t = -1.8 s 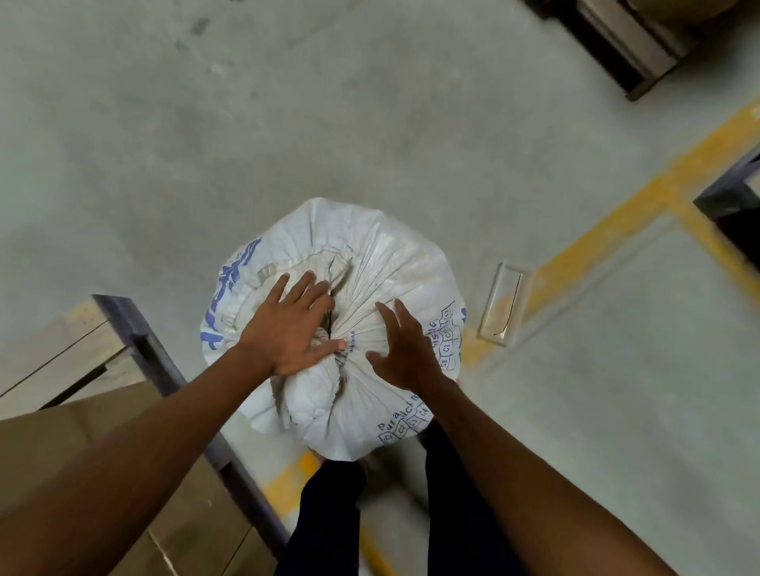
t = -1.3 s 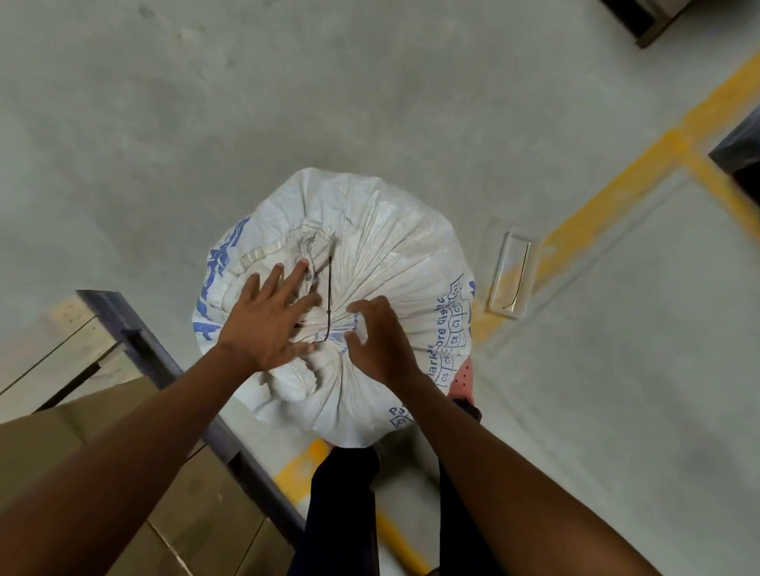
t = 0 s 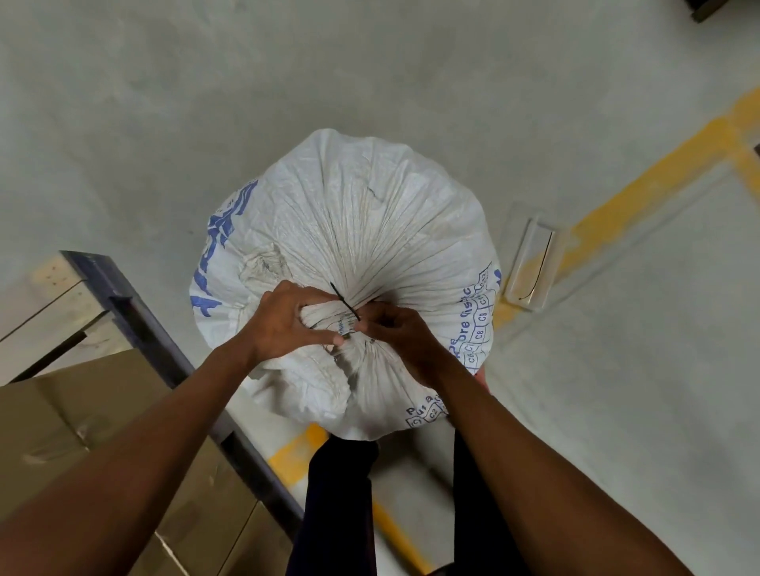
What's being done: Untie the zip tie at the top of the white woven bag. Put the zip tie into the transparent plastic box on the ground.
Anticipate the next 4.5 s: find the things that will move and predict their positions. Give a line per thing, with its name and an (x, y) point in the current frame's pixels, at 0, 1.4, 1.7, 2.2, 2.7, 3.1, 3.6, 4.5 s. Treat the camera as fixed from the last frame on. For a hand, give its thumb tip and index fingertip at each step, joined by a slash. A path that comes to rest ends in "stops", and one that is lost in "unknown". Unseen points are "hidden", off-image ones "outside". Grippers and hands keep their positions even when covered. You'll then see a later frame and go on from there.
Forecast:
white woven bag: (344, 285) (344, 262) stops
black zip tie: (354, 312) (338, 224) (409, 207) (612, 266) (545, 281) (531, 284) (560, 277) hidden
left hand: (345, 340)/(345, 299) (323, 191)/(314, 181) (374, 185)/(367, 179) (556, 243)/(552, 247) (542, 257)/(531, 261) (528, 259)/(526, 256) (552, 265)/(566, 214) (333, 300)/(269, 204)
right hand: (356, 330)/(360, 324) (346, 242)/(343, 220) (437, 220)/(421, 215) (611, 265)/(608, 260) (551, 272)/(546, 277) (539, 275)/(538, 277) (560, 277)/(594, 239) (397, 328)/(376, 200)

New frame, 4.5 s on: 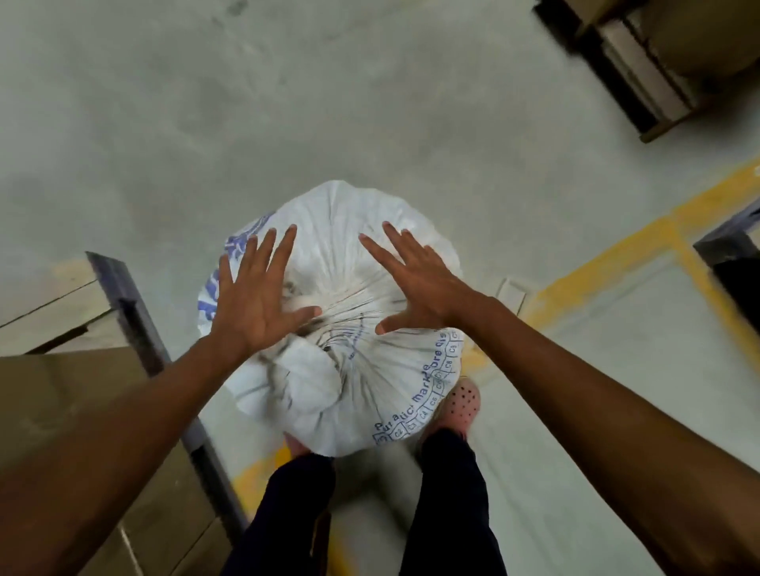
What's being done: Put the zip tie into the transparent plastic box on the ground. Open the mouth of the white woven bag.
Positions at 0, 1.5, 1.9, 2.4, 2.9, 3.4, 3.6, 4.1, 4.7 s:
white woven bag: (332, 318) (362, 313) (373, 306) (379, 301) (365, 309) (365, 310) (365, 310) (359, 311) (358, 309)
left hand: (325, 305)/(288, 229) (244, 355)/(192, 312) (229, 393)/(170, 361) (248, 403)/(184, 371) (293, 378)/(236, 322) (323, 388)/(270, 322) (334, 386)/(297, 320) (348, 366)/(318, 332) (361, 386)/(343, 354)
right hand: (371, 334)/(367, 236) (257, 340)/(246, 307) (219, 347)/(193, 337) (272, 345)/(224, 344) (313, 326)/(301, 304) (337, 352)/(355, 312) (351, 356)/(355, 324) (385, 368)/(399, 329) (406, 377)/(415, 344)

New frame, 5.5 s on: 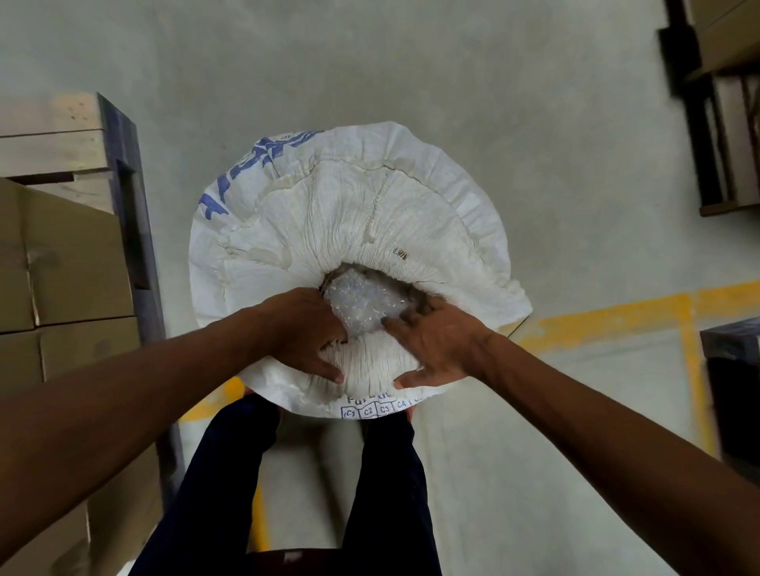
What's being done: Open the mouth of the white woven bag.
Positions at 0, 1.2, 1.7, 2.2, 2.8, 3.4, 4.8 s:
white woven bag: (354, 271) (353, 265) (348, 259) (347, 255) (349, 254) (351, 252) (354, 261)
left hand: (345, 374)/(348, 335) (329, 276)/(299, 224) (316, 237)/(292, 200) (310, 215)/(294, 179) (322, 141)/(275, 179) (332, 185)/(296, 160) (279, 261)/(274, 298)
right hand: (396, 382)/(389, 322) (398, 255)/(429, 203) (374, 250)/(388, 235) (397, 199)/(440, 206) (421, 148)/(442, 197) (391, 200)/(443, 179) (458, 270)/(448, 284)

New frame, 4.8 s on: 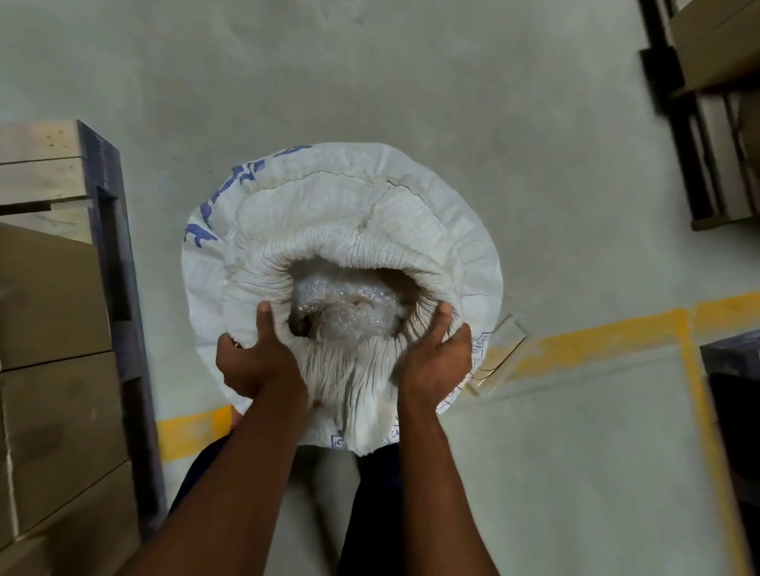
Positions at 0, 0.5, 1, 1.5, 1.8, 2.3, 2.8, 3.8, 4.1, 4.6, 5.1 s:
white woven bag: (342, 297) (335, 303) (335, 299) (330, 301) (332, 288) (343, 276) (334, 270) (330, 284) (333, 294) (333, 279) (329, 282)
left hand: (261, 299)/(257, 337) (232, 342)/(220, 359) (276, 317)/(210, 302) (329, 256)/(319, 249) (328, 189)/(306, 129) (296, 189)/(283, 113) (319, 152)/(272, 97) (303, 340)/(252, 359) (303, 353)/(252, 371) (297, 228)/(280, 150) (306, 256)/(288, 157)
right hand: (453, 305)/(443, 318) (471, 317)/(442, 353) (476, 318)/(470, 317) (373, 261)/(365, 279) (382, 189)/(383, 149) (429, 161)/(415, 118) (448, 134)/(410, 133) (383, 352)/(432, 374) (380, 359)/(430, 372) (380, 262)/(401, 171) (375, 258)/(397, 165)

